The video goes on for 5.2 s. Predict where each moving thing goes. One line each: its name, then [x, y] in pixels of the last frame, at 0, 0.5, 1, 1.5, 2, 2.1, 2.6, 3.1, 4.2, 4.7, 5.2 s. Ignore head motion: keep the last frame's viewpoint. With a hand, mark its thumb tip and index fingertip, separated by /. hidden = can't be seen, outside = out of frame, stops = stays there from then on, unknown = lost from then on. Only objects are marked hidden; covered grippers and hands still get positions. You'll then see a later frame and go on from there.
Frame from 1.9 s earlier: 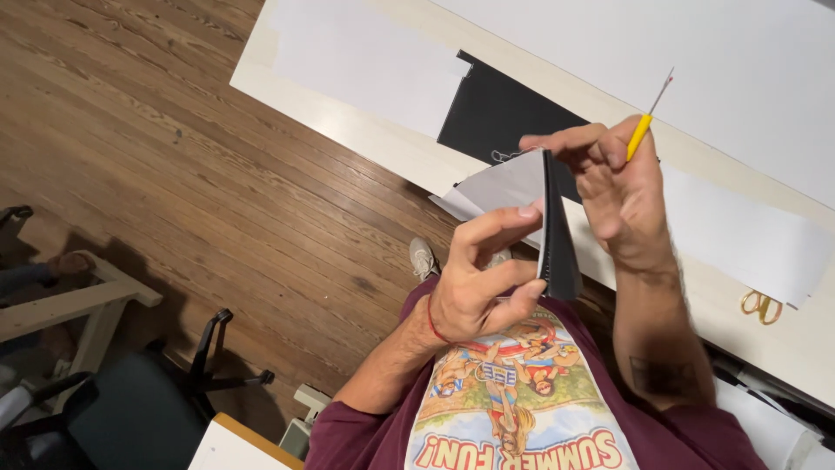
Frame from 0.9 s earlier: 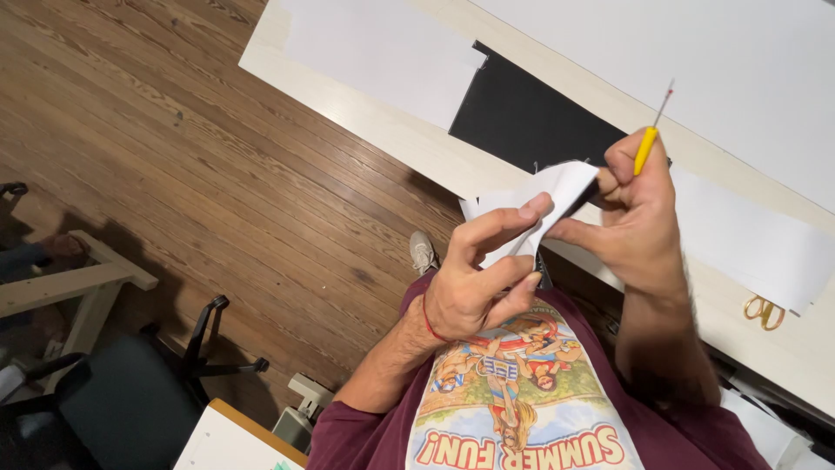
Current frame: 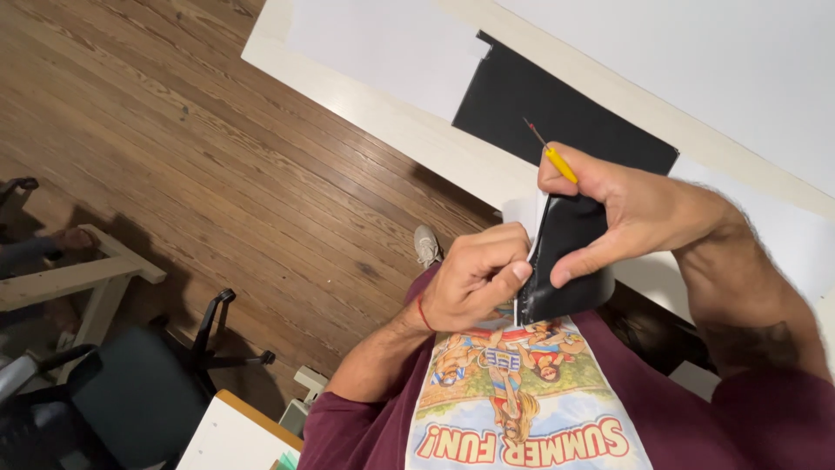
yellow seam ripper: [555, 157] [548, 162] [587, 103] [578, 288] [582, 281] [579, 279] [568, 270] [580, 262] [607, 182] [589, 186] [539, 201]
black and white fabric strip: [564, 255] [561, 257] [536, 259] [525, 215] [541, 223] [545, 223] [538, 221] [550, 211] [528, 246] [533, 287] [592, 306]
left hand: [526, 260]/[501, 279] [526, 259]/[503, 277] [529, 261]/[518, 277] [525, 230]/[518, 253] [538, 233]/[529, 252] [536, 234]/[531, 249] [541, 245]/[531, 262] [547, 235]/[536, 233] [517, 264]/[503, 270] [509, 267]/[499, 261] [550, 295]/[503, 285]
right hand: [555, 278]/[580, 195] [547, 280]/[576, 207] [576, 198]/[578, 149] [584, 289]/[619, 319] [589, 282]/[620, 315] [586, 282]/[618, 313] [579, 282]/[577, 302] [601, 267]/[598, 301] [524, 271]/[592, 212] [527, 261]/[579, 219] [542, 287]/[575, 228]

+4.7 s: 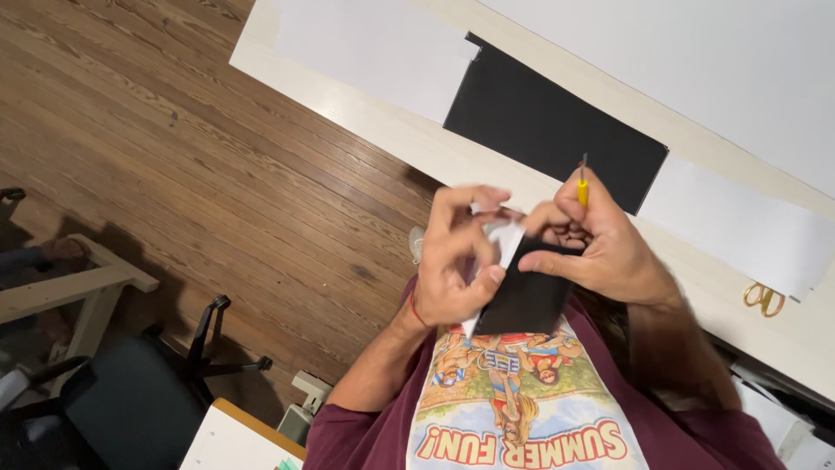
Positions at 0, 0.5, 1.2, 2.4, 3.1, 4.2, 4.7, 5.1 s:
yellow seam ripper: [582, 188] [532, 204] [557, 183] [583, 310] [574, 292] [616, 185] [587, 323] [577, 319]
black and white fabric strip: [528, 290] [587, 308] [574, 301] [546, 254] [535, 241] [551, 265] [539, 260] [546, 255]
left hand: [505, 271]/[494, 265] [546, 297]/[499, 288] [540, 305]/[516, 309] [537, 289]/[498, 293] [540, 288]/[498, 295] [528, 305]/[500, 306] [541, 310]/[474, 301] [543, 312]/[497, 308]
right hand: [522, 264]/[573, 221] [538, 289]/[569, 230] [562, 280]/[580, 209] [603, 318]/[608, 333] [594, 297]/[599, 321] [601, 234]/[556, 188] [596, 330]/[618, 327] [575, 324]/[613, 325]

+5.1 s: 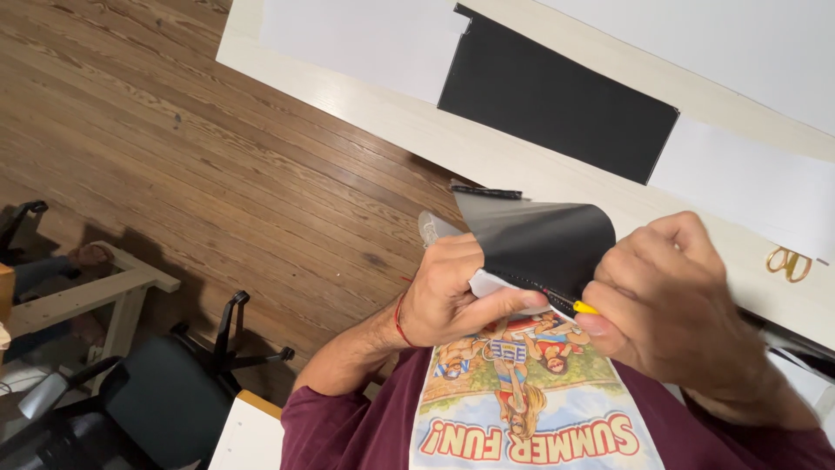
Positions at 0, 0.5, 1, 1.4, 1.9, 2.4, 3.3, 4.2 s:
yellow seam ripper: [579, 305] [568, 300] [567, 293] [567, 290] [560, 298] [563, 306] [566, 308] [570, 275]
black and white fabric strip: [541, 242] [546, 239] [546, 237] [552, 240] [550, 239] [549, 244] [553, 236] [551, 217]
left hand: [540, 302]/[493, 300] [544, 303]/[508, 301] [547, 298]/[499, 294] [541, 293]/[492, 281] [544, 297]/[484, 281] [544, 301]/[541, 295] [530, 294]/[522, 288] [531, 267]/[518, 266]
right hand: [576, 312]/[620, 310] [580, 315]/[593, 308] [582, 310]/[592, 306] [583, 306]/[594, 302] [563, 314]/[590, 308] [571, 321]/[597, 315] [579, 323]/[575, 317] [593, 281]/[574, 296]

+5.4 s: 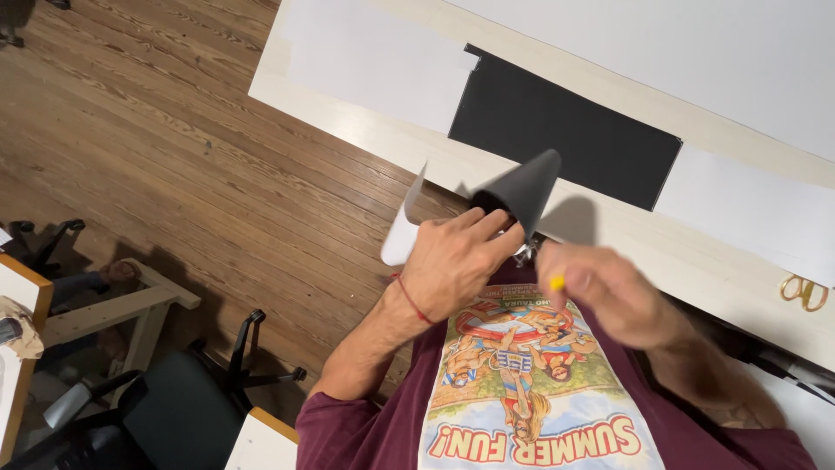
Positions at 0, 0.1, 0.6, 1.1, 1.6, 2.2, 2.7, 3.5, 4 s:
yellow seam ripper: [557, 282] [540, 314] [575, 211] [574, 180] [595, 221] [673, 373] [663, 363] [635, 307] [646, 383]
black and white fabric strip: [519, 192] [539, 211] [543, 257] [546, 280] [525, 225] [552, 244] [545, 249] [544, 269] [546, 254]
left hand: [512, 238]/[517, 239] [514, 237]/[516, 240] [527, 281]/[481, 267] [523, 274]/[485, 274] [492, 250]/[485, 243] [481, 299]/[467, 321] [476, 289]/[474, 306] [492, 262]/[502, 252] [477, 305]/[499, 283]
right hand: [572, 268]/[544, 308] [564, 302]/[532, 332] [536, 267]/[574, 234] [533, 237]/[565, 208] [527, 254]/[572, 232] [572, 297]/[594, 299] [580, 288]/[640, 325] [533, 278]/[630, 313] [545, 310]/[605, 326]

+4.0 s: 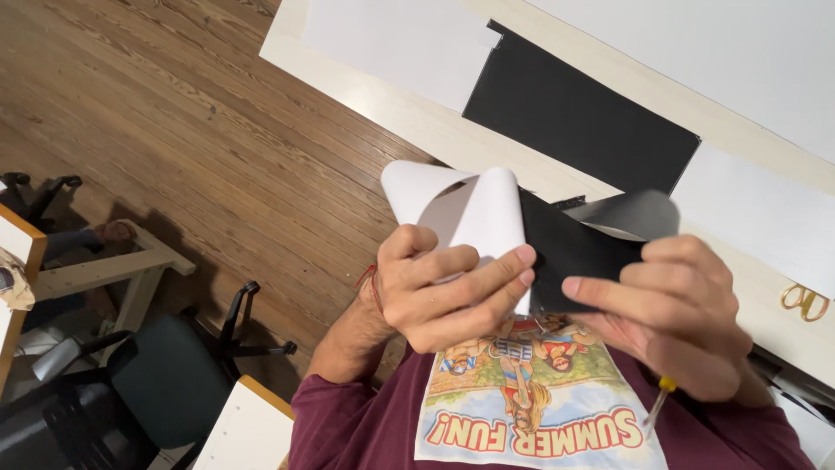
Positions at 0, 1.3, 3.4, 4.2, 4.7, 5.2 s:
yellow seam ripper: [665, 388] [541, 215] outside outside hidden hidden
black and white fabric strip: [574, 248] [629, 260] [685, 87] [693, 72] stops
loose dark thread: hidden hidden [812, 170] [807, 111] hidden hidden
left hand: [502, 295]/[524, 275] [505, 306]/[484, 290] outside [360, 13]/outside [429, 104]/[434, 87] [539, 242]/[546, 235]
right hand: [564, 306]/[626, 327] [555, 314]/[529, 237] outside [798, 112]/outside unknown

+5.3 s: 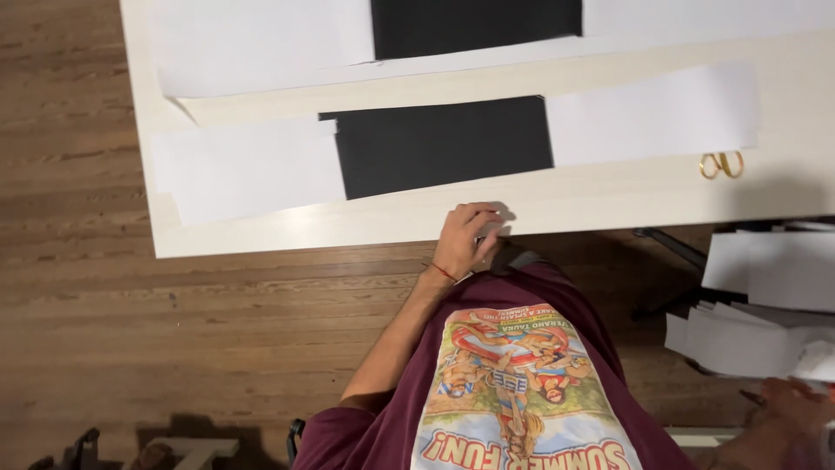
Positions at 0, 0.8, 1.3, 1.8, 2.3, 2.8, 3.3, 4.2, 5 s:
yellow seam ripper: hidden [651, 131] [566, 145] [631, 107] [645, 38] [486, 113] [530, 131] [558, 157] [526, 207]
black and white fabric strip: [444, 145] [444, 145] [444, 145] [473, 114] [441, 104] [424, 152] [472, 128] [500, 78] [465, 66]
left hand: [496, 229]/[499, 220] [451, 196]/[471, 168] [464, 205]/[459, 165] [434, 184]/[428, 149] [393, 177]/[378, 172] [450, 187]/[427, 167] [495, 200]/[478, 206] [497, 193]/[486, 202] [508, 208]/[490, 208]
right hand: [766, 380]/[783, 386] [603, 150]/[624, 133] [543, 182]/[552, 135] [596, 126]/[616, 109] [607, 80]/[641, 55] [461, 164]/[488, 136] [494, 186]/[531, 155] [565, 161]/[560, 170] [532, 204]/[565, 214]

